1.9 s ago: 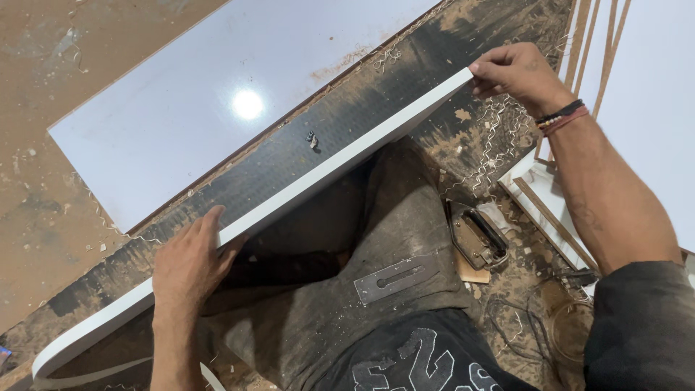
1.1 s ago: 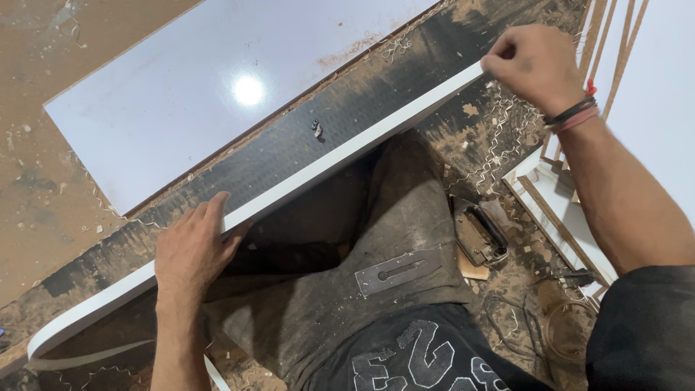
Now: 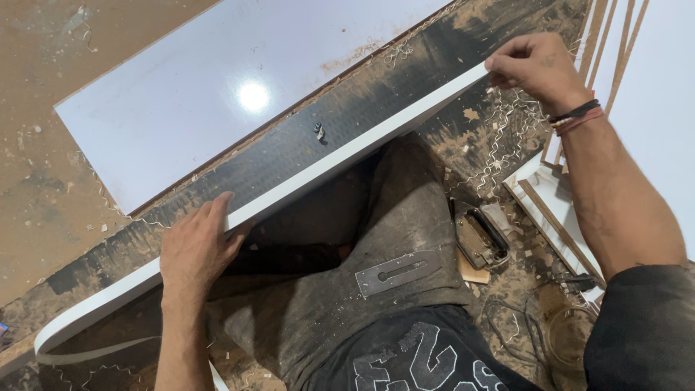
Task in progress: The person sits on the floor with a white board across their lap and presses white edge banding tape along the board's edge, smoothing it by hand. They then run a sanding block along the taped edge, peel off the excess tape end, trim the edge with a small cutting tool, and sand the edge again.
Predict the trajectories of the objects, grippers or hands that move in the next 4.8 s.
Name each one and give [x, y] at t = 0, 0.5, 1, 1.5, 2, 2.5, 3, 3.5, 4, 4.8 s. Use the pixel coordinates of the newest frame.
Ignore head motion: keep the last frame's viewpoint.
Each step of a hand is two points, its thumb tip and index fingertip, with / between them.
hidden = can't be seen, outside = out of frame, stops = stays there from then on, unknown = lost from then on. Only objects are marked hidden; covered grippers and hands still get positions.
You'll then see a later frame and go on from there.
long white laminated board: [293, 200] [294, 200] [294, 196] [275, 217] [261, 220] [249, 223] [239, 226] [285, 200] [302, 192] [251, 218]
long white edge banding tape: [130, 283] [132, 284] [127, 285] [116, 295] [113, 294] [109, 293] [109, 293] [82, 307] [98, 297] [171, 255]
flat slotted steel plane blade: [397, 273] [397, 273] [397, 273] [397, 273] [403, 270] [344, 262] [263, 222] [178, 179] [191, 182] [399, 60]
small white tape offcut: hidden hidden hidden hidden hidden hidden [446, 61] [464, 55] [465, 61] hidden
left hand: [246, 227]/[225, 194] [248, 230]/[225, 197] [249, 227]/[224, 196] [252, 228]/[227, 203] [373, 293]/[364, 269] [356, 266]/[356, 258] [289, 225]/[310, 200] [247, 189]/[266, 182] [278, 181]/[280, 178] [478, 64]/[486, 40]
right hand: [490, 63]/[489, 64] [489, 64]/[487, 63] [490, 19]/[498, 39] [225, 200]/[228, 163] unknown

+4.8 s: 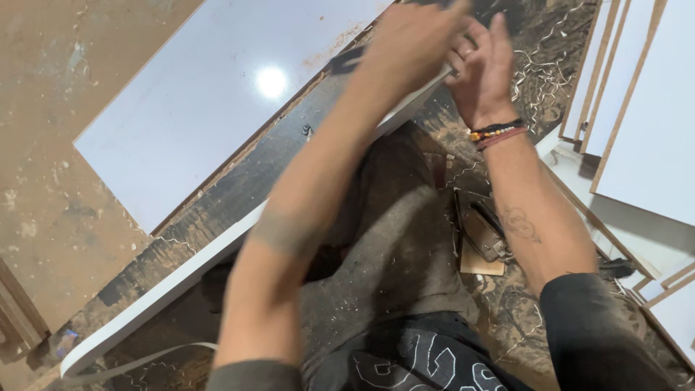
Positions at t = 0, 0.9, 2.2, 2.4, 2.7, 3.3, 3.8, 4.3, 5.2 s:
long white laminated board: [233, 244] [145, 315] [284, 183] [309, 169] [343, 140] [341, 146] [333, 150] [309, 171] [310, 172]
long white edge banding tape: [130, 315] [133, 309] [134, 280] [112, 308] [123, 302] [135, 294] [130, 301] [140, 292] [142, 296]
metal clothes iron with black handle: [483, 226] [483, 226] [483, 226] [483, 226] [483, 226] [492, 196] [416, 80] [248, 194] [419, 71]
flat slotted steel plane blade: [358, 59] [350, 307] stops
left hand: [451, 46]/[456, 17] [216, 276]/[195, 263] [100, 312]/[88, 293] [185, 254]/[169, 232] [297, 179]/[295, 167] [285, 183]/[275, 172] [286, 183]/[276, 172] [254, 211]/[240, 203] [238, 221]/[227, 216]
right hand: [496, 24]/[460, 27] [247, 225]/[230, 221] [391, 80]/[396, 65] [385, 104]/[385, 80] [480, 144]/[483, 140] [499, 160]/[502, 161] [404, 3]/[422, 17] [231, 138]/[257, 132] [436, 1]/[445, 11]

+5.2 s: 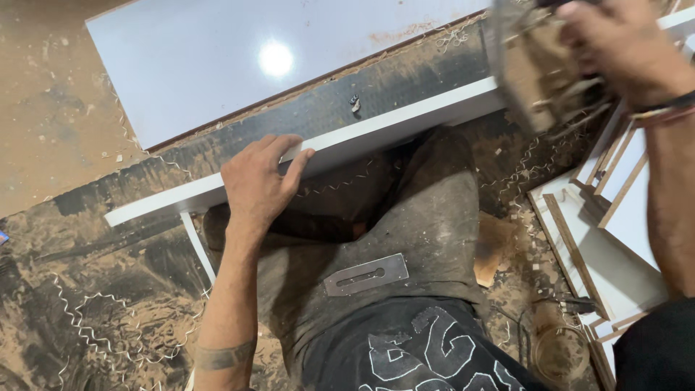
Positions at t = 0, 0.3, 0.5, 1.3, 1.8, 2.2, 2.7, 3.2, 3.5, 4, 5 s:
long white laminated board: [402, 125] [400, 127] [382, 131] [382, 133] [359, 146] [308, 174] [330, 165] [328, 177] [333, 179] [335, 173] [274, 180]
long white edge banding tape: [157, 201] [154, 202] [127, 211] [122, 213] [177, 263] [159, 249] [165, 256] [163, 265] outside outside [189, 312]
metal clothes iron with black handle: [543, 65] [369, 128] [268, 165] [558, 61] [235, 176] [158, 204] [138, 215] [129, 217] [120, 221] [126, 215] [297, 144]
left hand: [310, 150]/[296, 142] [295, 159]/[281, 147] [235, 179]/[223, 166] [224, 179]/[212, 169] [186, 197]/[175, 184] [129, 205]/[129, 197] [147, 189]/[154, 194] [134, 190]/[139, 200] [125, 180]/[125, 181] [150, 219]/[129, 195] [134, 196]/[117, 180]
right hand: [566, 14]/[564, 28] [354, 89]/[360, 91] [241, 125]/[256, 120] outside/[577, 5] [215, 135]/[228, 123] [119, 152]/[142, 140] [106, 155]/[129, 150] [104, 156]/[124, 145] [99, 157]/[120, 150] [100, 155]/[121, 144] [301, 86]/[313, 85]

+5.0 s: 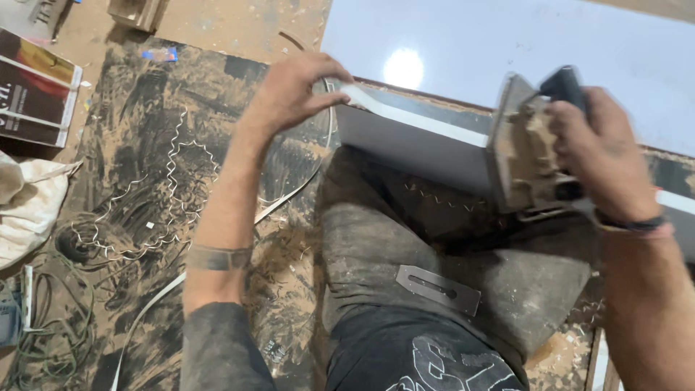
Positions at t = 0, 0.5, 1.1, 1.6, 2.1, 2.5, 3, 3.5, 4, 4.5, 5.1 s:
long white laminated board: [483, 161] [536, 177] [547, 184] [566, 180] [560, 184] [578, 189] [547, 180] [535, 182] [580, 182] [580, 195] [560, 200]
metal clothes iron with black handle: [534, 147] [604, 164] [407, 115] outside [626, 178] [415, 131] [670, 190] [400, 129] [462, 136] outside [570, 354]
left hand: [354, 97]/[352, 77] [344, 99]/[348, 80] [333, 111]/[336, 99] [327, 114]/[332, 97] [323, 116]/[325, 102] [320, 113]/[323, 99] [326, 114]/[325, 106] [300, 103]/[301, 77] [312, 103]/[317, 89] [299, 102]/[300, 102] [290, 92]/[292, 105]
right hand: [556, 106]/[556, 112] [632, 130]/[628, 131] [398, 66]/[410, 61] outside [605, 152]/[602, 135] [385, 99]/[397, 87] [681, 160]/[674, 160] [386, 93]/[396, 84] [438, 111]/[445, 103] outside [572, 322]/[572, 329]

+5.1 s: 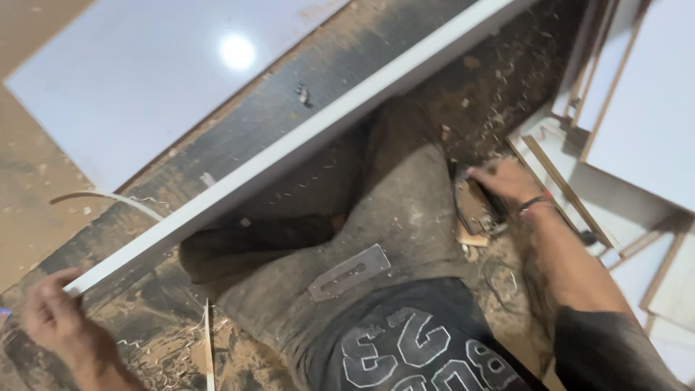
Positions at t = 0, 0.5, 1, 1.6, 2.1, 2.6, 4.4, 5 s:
long white laminated board: [331, 130] [321, 119] [302, 133] [294, 141] [306, 128] [325, 124] [258, 172] [282, 160]
flat slotted steel plane blade: [350, 273] [350, 273] [350, 273] [350, 273] [350, 273] [350, 273] [350, 273] [378, 244]
left hand: [52, 290]/[80, 285] [53, 280]/[96, 256] [63, 265]/[76, 251] [213, 207]/[164, 178] [104, 205]/[92, 194] [311, 96]/[280, 56] [125, 269]/[92, 261] [262, 185]/[238, 160]
right hand: [473, 163]/[482, 164] [339, 62]/[329, 48] [70, 218]/[69, 184] [331, 47]/[346, 54] [350, 43]/[357, 47] [388, 17]/[393, 16] [412, 99]/[414, 80] [391, 234]/[387, 225]

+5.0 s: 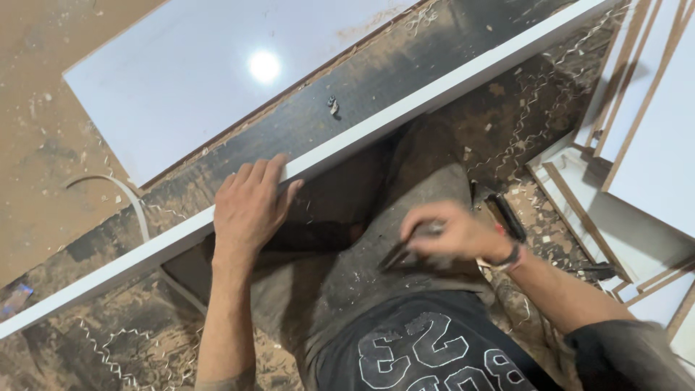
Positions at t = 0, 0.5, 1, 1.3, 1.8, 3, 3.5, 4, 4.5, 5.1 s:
long white laminated board: [320, 161] [333, 151] [336, 153] [340, 153] [306, 169] [266, 190] [333, 138] [360, 125] [355, 136] [319, 167]
flat slotted steel plane blade: [404, 250] [560, 17] hidden hidden hidden [236, 133] [365, 85] [368, 76] [373, 65] [174, 184]
left hand: [299, 184]/[281, 157] [293, 183]/[278, 160] [293, 183]/[279, 163] [294, 182]/[280, 164] [259, 201]/[238, 176] [177, 249]/[132, 246] [279, 175]/[247, 166] [218, 217]/[174, 214] [227, 222]/[181, 215] [220, 222]/[100, 234]
right hand: [416, 242]/[413, 233] [546, 20]/[528, 28] [519, 37]/[492, 42] [500, 46]/[475, 52] [383, 97]/[367, 110] [227, 168]/[219, 184] [387, 74]/[365, 78] [394, 79]/[375, 87] [355, 113]/[337, 118] [179, 226]/[169, 227]

